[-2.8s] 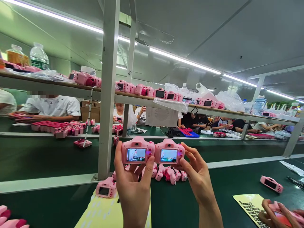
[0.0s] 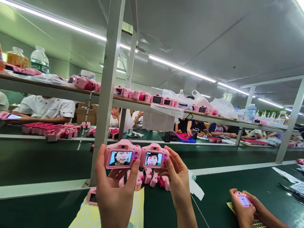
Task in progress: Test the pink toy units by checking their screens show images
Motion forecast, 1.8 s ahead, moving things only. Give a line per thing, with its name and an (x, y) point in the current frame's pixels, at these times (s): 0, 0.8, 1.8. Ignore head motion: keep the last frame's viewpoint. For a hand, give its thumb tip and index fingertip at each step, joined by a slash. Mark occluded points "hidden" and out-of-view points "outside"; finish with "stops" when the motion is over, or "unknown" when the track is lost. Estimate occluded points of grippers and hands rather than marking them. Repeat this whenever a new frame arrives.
pink toy camera: (122, 156) (118, 160) outside
pink toy camera: (154, 157) (154, 160) (135, 180)
left hand: (139, 157)/(103, 145) (135, 161)/(90, 149) outside
right hand: (166, 157)/(164, 148) (167, 158)/(164, 149) (152, 177)/(148, 163)

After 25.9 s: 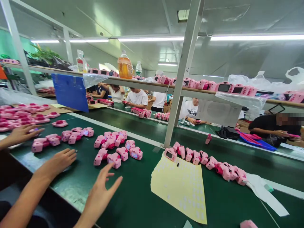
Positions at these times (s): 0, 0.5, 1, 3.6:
left hand: (124, 175)/(118, 165) (118, 164)/(115, 158) (118, 162)/(117, 158) unknown
right hand: (168, 186)/(171, 178) (132, 171)/(131, 164) (121, 156)/(126, 152) unknown

